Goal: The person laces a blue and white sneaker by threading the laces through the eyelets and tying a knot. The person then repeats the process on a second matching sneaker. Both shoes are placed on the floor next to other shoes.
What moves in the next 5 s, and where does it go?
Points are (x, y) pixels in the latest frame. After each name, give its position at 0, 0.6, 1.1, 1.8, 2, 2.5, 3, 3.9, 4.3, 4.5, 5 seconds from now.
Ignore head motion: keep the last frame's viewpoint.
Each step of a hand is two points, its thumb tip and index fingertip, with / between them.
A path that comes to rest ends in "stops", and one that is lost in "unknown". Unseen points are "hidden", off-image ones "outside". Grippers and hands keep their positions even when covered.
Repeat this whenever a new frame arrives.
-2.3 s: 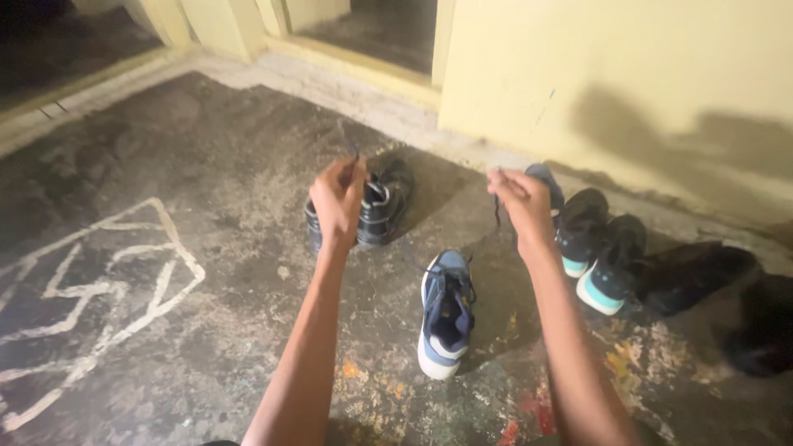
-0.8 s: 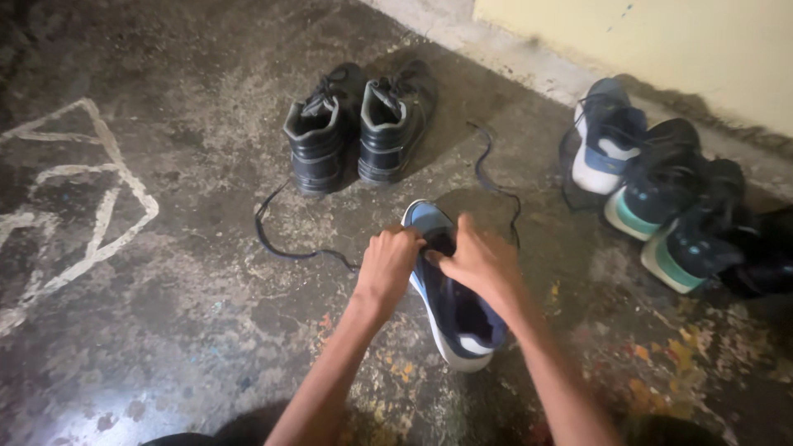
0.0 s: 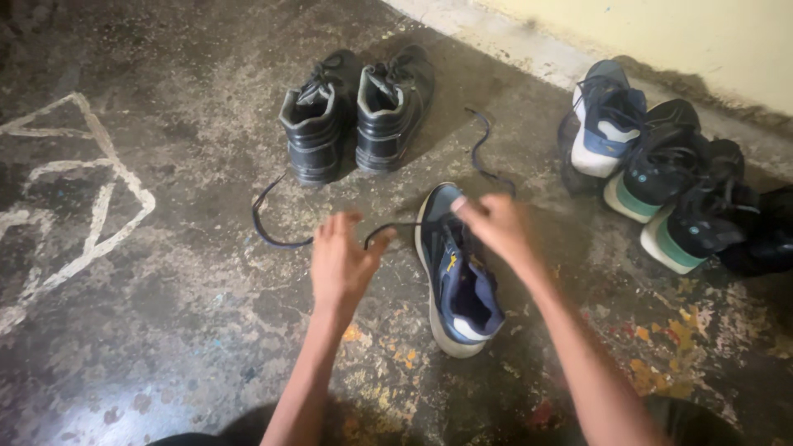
blue and white sneaker: (456, 273) (456, 273) (456, 273) outside (496, 420) (449, 291) (448, 282) (444, 283) (447, 286) (453, 279) (440, 281)
dark blue shoelace: (436, 224) (447, 239) (451, 177) (532, 189) (488, 170) (451, 238) (451, 233) (432, 244) (434, 233) (414, 202) (360, 266)
left hand: (385, 228)/(357, 218) (297, 204)/(292, 200) (356, 6)/outside unknown
right hand: (462, 208)/(481, 226) (466, 140)/(469, 140) outside/(474, 11) outside outside (483, 227)/(465, 211) (479, 233)/(471, 224) (464, 260)/(449, 226) (467, 221)/(457, 211) (479, 204)/(476, 200) (463, 240)/(459, 221)

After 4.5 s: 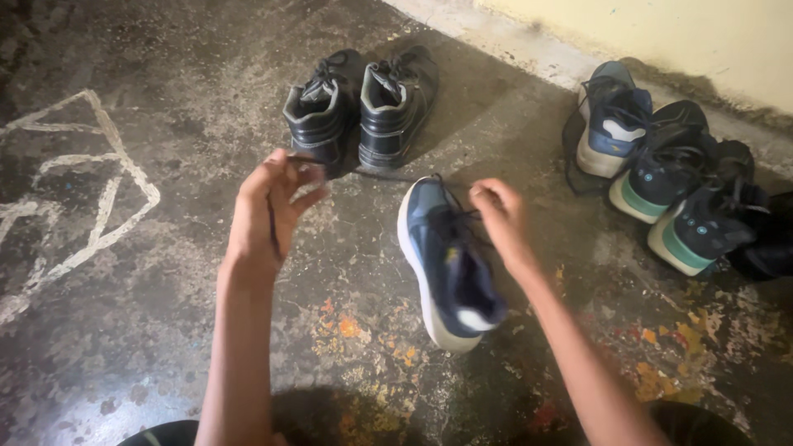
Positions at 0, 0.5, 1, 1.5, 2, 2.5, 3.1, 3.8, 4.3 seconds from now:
blue and white sneaker: (449, 264) (434, 263) (428, 265) (426, 263) (437, 255) (444, 255) (443, 254) (449, 259) (453, 261)
dark blue shoelace: (409, 186) (354, 244) (387, 226) (400, 220) (432, 214) (439, 207) (441, 207) (453, 211) (463, 210)
left hand: (274, 157)/(292, 169) (180, 141)/(240, 151) (351, 198)/(364, 224) (395, 219)/(403, 202) (434, 223)/(434, 217) (438, 217)/(437, 216) (439, 219)/(438, 214) (436, 229)/(439, 219) (448, 231)/(450, 220)
right hand: (473, 190)/(470, 187) (456, 222)/(452, 204) (383, 239)/(392, 220) (408, 224)/(408, 221) (449, 254)/(456, 220) (470, 239)/(470, 234) (451, 215)/(454, 205) (456, 224)/(470, 218) (462, 230)/(463, 217)

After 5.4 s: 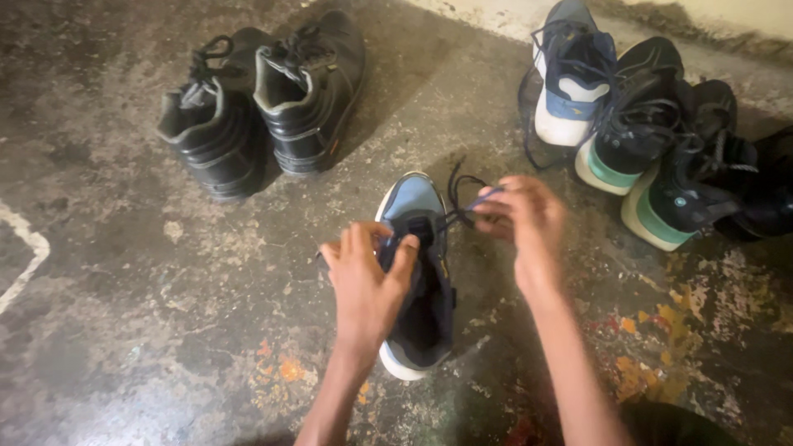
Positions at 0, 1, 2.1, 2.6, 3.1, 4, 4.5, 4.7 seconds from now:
blue and white sneaker: (415, 278) (367, 272) (375, 267) (364, 279) (355, 279) (352, 299) (351, 297) (350, 292)
dark blue shoelace: (454, 217) (450, 215) (456, 208) (442, 219) (435, 228) (419, 240) (413, 250) (411, 250)
left hand: (415, 247)/(386, 239) (335, 261)/(330, 247) (374, 249)/(357, 253) (354, 254)/(344, 249) (344, 257)/(332, 253) (343, 269)/(313, 247) (315, 281)/(322, 261) (308, 279)/(324, 257)
right hand: (506, 190)/(502, 187) (542, 193)/(548, 193) (604, 176)/(605, 167) (498, 206)/(480, 199) (497, 210)/(503, 212) outside (340, 265)/(344, 255) (342, 257)/(345, 249)

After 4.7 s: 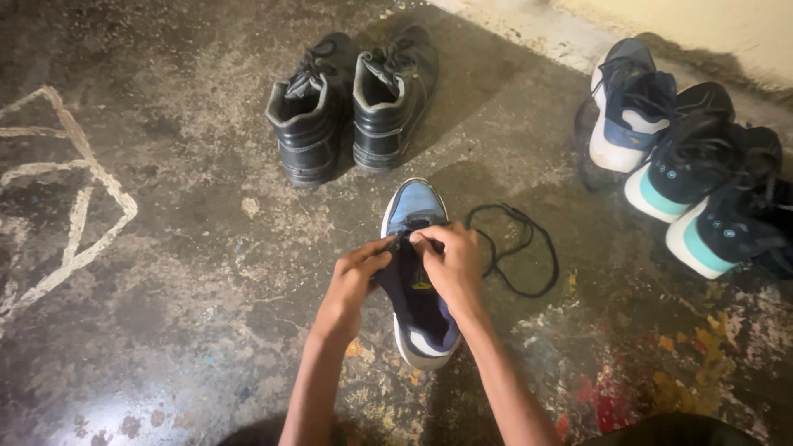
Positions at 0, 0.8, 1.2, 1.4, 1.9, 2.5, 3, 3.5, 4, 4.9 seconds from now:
blue and white sneaker: (419, 274) (420, 272) (429, 270) (427, 271) (436, 277) (422, 269) (423, 273) (431, 279) (437, 278) (445, 280)
dark blue shoelace: (481, 242) (473, 232) (430, 229) (427, 233) (395, 239) (416, 228) (402, 232) (414, 237) stops
left hand: (385, 257)/(395, 240) (366, 231)/(374, 225) (221, 234)/(206, 218) (393, 251)/(394, 226) (272, 239)/(283, 232) (417, 258)/(387, 238) (419, 306)/(413, 252) (419, 279)/(413, 260) (429, 291)/(430, 277) (459, 314)/(469, 298)
right hand: (413, 241)/(417, 234) (415, 230)/(421, 232) (470, 224)/(463, 215) (485, 228)/(486, 218) (466, 270)/(493, 255) (524, 220)/(540, 202) (419, 230)/(421, 223) (461, 251)/(451, 233) (473, 251)/(462, 244) (492, 258)/(477, 255)

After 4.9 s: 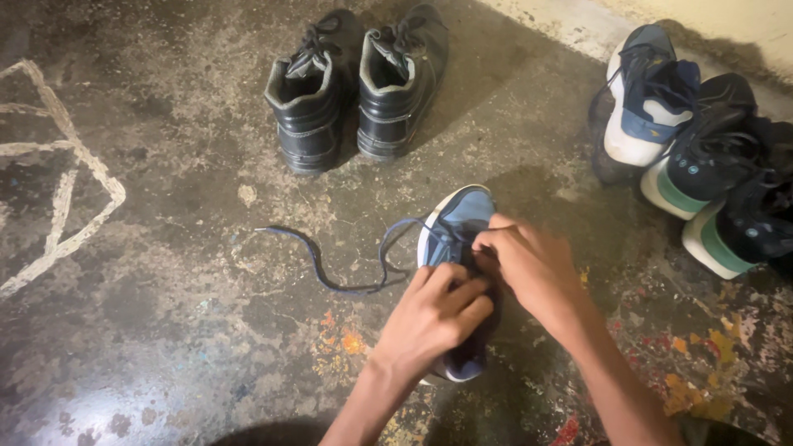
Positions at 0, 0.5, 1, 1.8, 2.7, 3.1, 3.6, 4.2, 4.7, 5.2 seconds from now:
blue and white sneaker: (456, 282) (463, 284) (459, 285) (452, 288) (444, 282) (447, 297) (447, 291) (454, 296) (450, 295) (445, 292)
dark blue shoelace: (428, 233) (436, 237) (436, 237) (380, 235) (388, 231) (417, 255) (454, 249) (403, 246) (426, 253) (434, 254)
left hand: (470, 319)/(481, 302) (468, 315)/(476, 301) (464, 287)/(460, 261) (179, 207)/(212, 206) (338, 225)/(348, 212) (431, 264)/(426, 239) (452, 291)/(421, 249) (456, 257)/(465, 245) (470, 279)/(458, 269) (450, 278)/(426, 250)
right hand: (502, 258)/(486, 255) (472, 248)/(467, 254) (474, 256)/(467, 249) (469, 249)/(490, 211) (473, 285)/(491, 270) (455, 259)/(454, 230) (644, 213)/(647, 193) (464, 274)/(466, 295) (453, 261)/(453, 239) (468, 247)/(459, 235)

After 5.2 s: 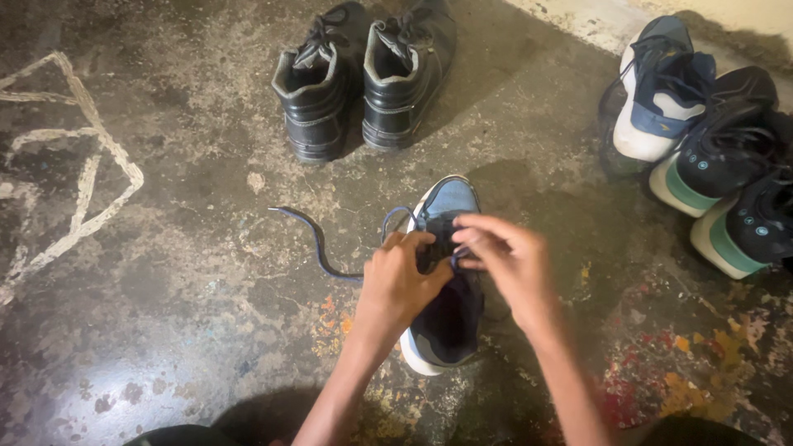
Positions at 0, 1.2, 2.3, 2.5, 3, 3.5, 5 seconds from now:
blue and white sneaker: (444, 275) (446, 272) (447, 270) (449, 270) (450, 271) (449, 270) (467, 232)
dark blue shoelace: (434, 238) (425, 230) (432, 223) (434, 223) (433, 224) (430, 221) (386, 203)
left hand: (450, 263)/(428, 236) (418, 242)/(417, 238) (419, 241)/(422, 234) (419, 242)/(425, 235) (420, 242)/(427, 237) (425, 243)/(425, 234) (183, 206)/(185, 201)
right hand: (469, 233)/(460, 222) (440, 255)/(441, 238) (444, 245)/(449, 235) (443, 250)/(449, 243) (449, 248)/(450, 238) (446, 242)/(446, 227) (457, 224)/(520, 181)

